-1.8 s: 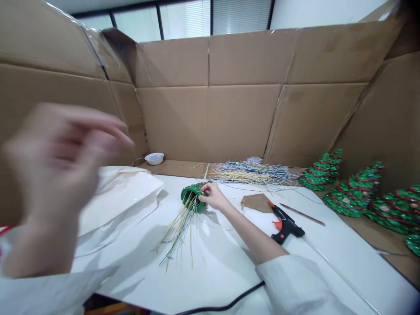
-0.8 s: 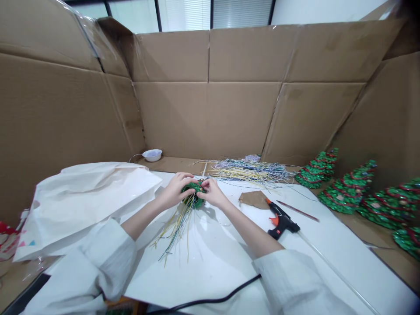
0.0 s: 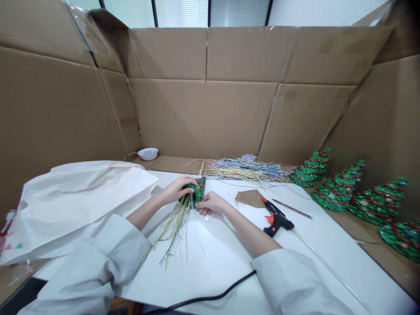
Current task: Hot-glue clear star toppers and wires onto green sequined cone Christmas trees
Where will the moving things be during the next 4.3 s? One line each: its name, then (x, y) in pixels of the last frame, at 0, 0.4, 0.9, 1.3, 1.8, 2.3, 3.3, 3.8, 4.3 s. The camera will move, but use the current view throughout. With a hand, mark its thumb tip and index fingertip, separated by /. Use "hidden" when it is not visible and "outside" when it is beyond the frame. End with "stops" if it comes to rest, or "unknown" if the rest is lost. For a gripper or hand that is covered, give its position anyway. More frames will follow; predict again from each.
black and orange hot glue gun: (279, 219) (279, 219) (279, 219) (279, 219) (279, 219) (279, 219) (277, 211) (281, 204) hidden
left hand: (195, 189)/(198, 187) (187, 185)/(189, 182) (182, 187)/(181, 184) (180, 188)/(180, 186) (183, 193)/(181, 192) (185, 196)/(181, 196) stops
right hand: (193, 206)/(200, 210) (201, 187)/(207, 191) (203, 179)/(206, 186) (196, 193)/(197, 187) (196, 192)/(197, 184) (234, 195)/(234, 195) (269, 221)/(269, 228) (275, 212)/(275, 219) unknown

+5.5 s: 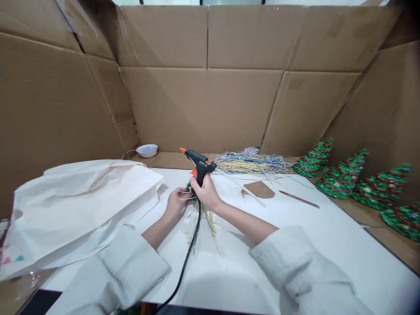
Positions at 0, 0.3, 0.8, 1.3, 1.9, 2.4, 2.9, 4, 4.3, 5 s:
green sequined cone Christmas tree with wires: (190, 187) (200, 186) (198, 186) (201, 184) stops
black and orange hot glue gun: (200, 164) (197, 172) (206, 183) (212, 194) (211, 195) (209, 197) (208, 197) (210, 195) (211, 194) (217, 187)
right hand: (191, 179)/(195, 177) (190, 188)/(192, 188) (204, 198)/(204, 194) (211, 206)/(209, 204) (209, 207)/(208, 207) (208, 209)/(207, 208) (207, 208)/(207, 209) (208, 207)/(207, 208) (209, 205)/(210, 209) (213, 198)/(218, 205)

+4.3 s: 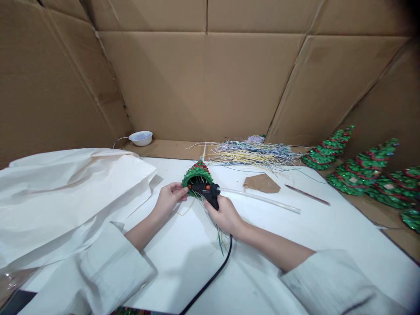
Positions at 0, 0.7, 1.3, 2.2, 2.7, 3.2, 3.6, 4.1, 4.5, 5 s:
black and orange hot glue gun: (208, 191) (214, 185) (291, 171) (290, 181) (291, 182) (295, 183) (293, 187) (296, 186) (295, 192) (288, 192)
right hand: (205, 201)/(207, 205) (210, 195)/(216, 202) (286, 180)/(274, 181) (286, 198)/(283, 190) (287, 200)/(282, 189) (289, 189)/(286, 194) (290, 193)/(295, 201) (292, 187)/(290, 199) (289, 193)/(300, 211) (284, 190)/(290, 202)

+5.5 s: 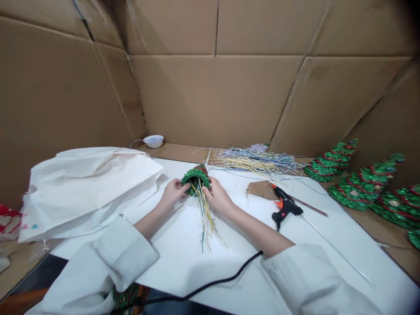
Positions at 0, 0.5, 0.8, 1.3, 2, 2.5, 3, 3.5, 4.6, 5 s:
right hand: (205, 186)/(206, 177) (206, 186)/(207, 180) (208, 184)/(208, 185) (207, 185)/(208, 186) (205, 187)/(209, 188) (205, 185)/(209, 191) (205, 178)/(206, 188) (215, 165)/(217, 179) (221, 164)/(217, 174) (221, 163)/(218, 174)

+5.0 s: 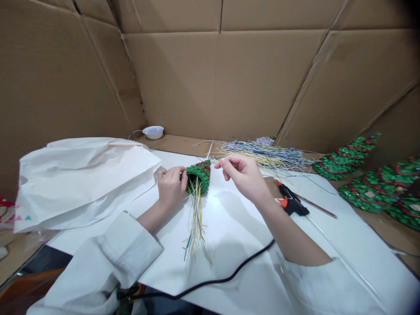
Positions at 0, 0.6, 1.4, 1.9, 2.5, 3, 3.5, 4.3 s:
green sequined cone Christmas tree with wires: (198, 176) (196, 176) (196, 176) (196, 176) (196, 176) (192, 177) (193, 160) (200, 167)
left hand: (185, 173)/(186, 172) (172, 165)/(174, 166) (172, 166)/(172, 175) (214, 184)/(219, 180) (158, 165)/(157, 158) (180, 169)/(181, 181) (181, 171)/(187, 165) (193, 192)/(187, 167)
right hand: (221, 159)/(217, 171) (221, 160)/(216, 170) (221, 160)/(216, 169) (204, 176)/(201, 176) (215, 169)/(215, 174) (209, 174)/(208, 182) (215, 166)/(210, 162) (215, 166)/(212, 158)

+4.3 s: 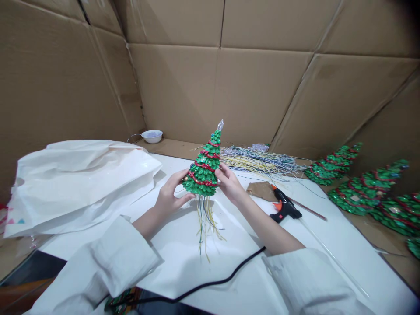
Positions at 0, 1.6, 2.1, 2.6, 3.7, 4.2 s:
green sequined cone Christmas tree with wires: (205, 170) (210, 175) (213, 176) (208, 175) (226, 144) (181, 104)
right hand: (215, 170)/(212, 162) (214, 168)/(215, 163) (219, 161)/(215, 171) (222, 158)/(222, 161) (252, 144)/(248, 145) (206, 96)/(208, 100)

